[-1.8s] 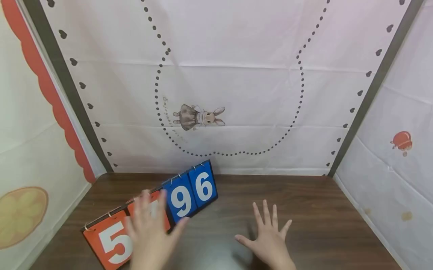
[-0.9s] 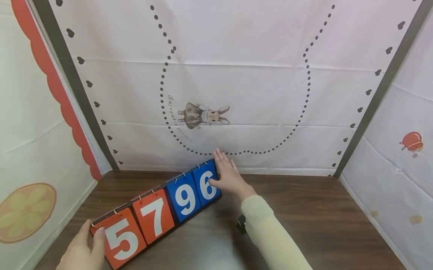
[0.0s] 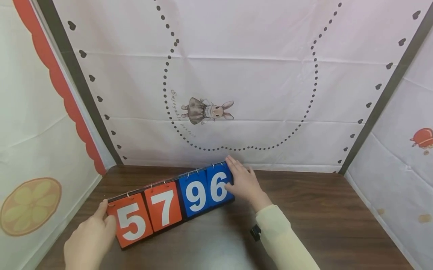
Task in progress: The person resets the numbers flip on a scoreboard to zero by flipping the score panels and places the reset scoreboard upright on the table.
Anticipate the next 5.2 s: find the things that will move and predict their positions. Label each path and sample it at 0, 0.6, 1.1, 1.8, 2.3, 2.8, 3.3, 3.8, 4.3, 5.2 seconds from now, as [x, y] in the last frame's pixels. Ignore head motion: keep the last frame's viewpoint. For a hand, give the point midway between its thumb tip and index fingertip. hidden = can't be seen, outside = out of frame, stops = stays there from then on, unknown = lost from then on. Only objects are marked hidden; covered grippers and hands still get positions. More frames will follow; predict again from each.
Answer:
flip scoreboard with red and blue number cards: [179, 200] [192, 199] [207, 195] [227, 194] [230, 194] [231, 196] [232, 196] [233, 198] [230, 202] [229, 205]
left hand: [100, 205] [121, 188] [140, 181] [164, 173] [168, 167] [178, 159] [189, 158] [195, 157] [201, 155] [232, 222]
right hand: [217, 170] [237, 178] [251, 180] [270, 183] [276, 191] [282, 206] [282, 215] [271, 233] [256, 245] [245, 254]

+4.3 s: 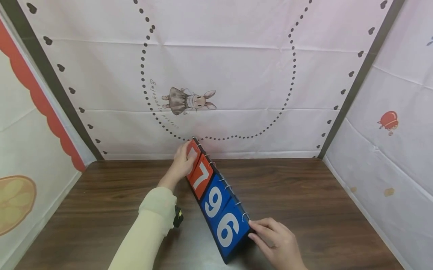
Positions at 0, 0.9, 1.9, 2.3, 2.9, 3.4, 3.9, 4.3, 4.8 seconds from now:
left hand: [185, 146] [216, 208] [220, 224] [219, 223] [219, 223] [218, 219] [219, 222] stops
right hand: [239, 227] [228, 236] [239, 235] [250, 224] [260, 215] [257, 211] [247, 210] [242, 212] [236, 218]

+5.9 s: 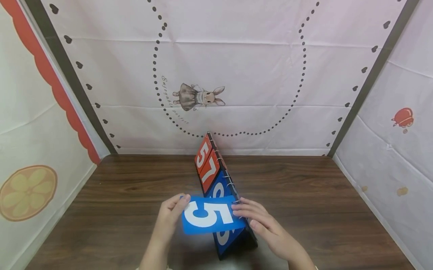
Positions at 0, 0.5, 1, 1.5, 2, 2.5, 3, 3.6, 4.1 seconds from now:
left hand: [179, 201] [180, 214] [194, 224] [194, 226] [202, 225] [204, 226] [205, 226] [203, 228] [201, 228]
right hand: [234, 214] [242, 208] [239, 213] [233, 218] [234, 215] [235, 211] [236, 224] stops

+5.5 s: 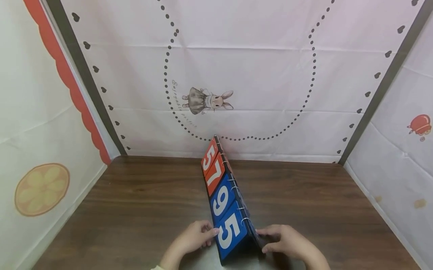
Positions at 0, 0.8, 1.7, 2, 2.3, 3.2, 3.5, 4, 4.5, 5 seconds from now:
left hand: [209, 232] [210, 232] [234, 221] [235, 222] [235, 223] [234, 226] [234, 225] [204, 207] [191, 208] [185, 218]
right hand: [249, 240] [265, 225] [268, 212] [261, 214] [254, 214] [248, 220] [247, 221] [243, 225] [239, 228] [248, 224]

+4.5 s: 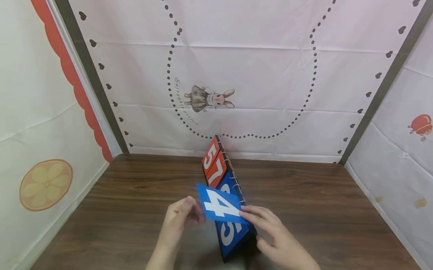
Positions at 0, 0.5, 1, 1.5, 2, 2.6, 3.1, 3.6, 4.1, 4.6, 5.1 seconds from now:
left hand: [190, 202] [185, 212] [189, 231] [203, 238] [210, 238] [212, 239] [212, 240] [211, 234] [227, 215] [235, 220] [235, 220]
right hand: [238, 223] [246, 218] [253, 213] [245, 222] [246, 231] [246, 235] [249, 235] [270, 212] [276, 218] [269, 218] [259, 219]

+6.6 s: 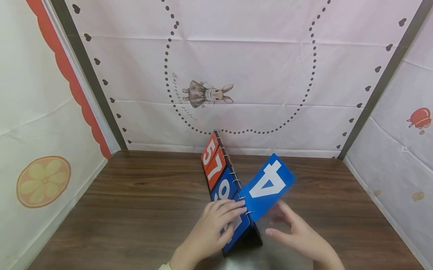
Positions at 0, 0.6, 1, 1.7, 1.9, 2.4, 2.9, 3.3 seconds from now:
left hand: [234, 215] [232, 216] [232, 216] [233, 216] [232, 216] [232, 214] [209, 198] [188, 196]
right hand: [257, 209] [247, 216] [246, 218] [249, 209] [247, 210] [244, 205] [236, 212] [230, 218]

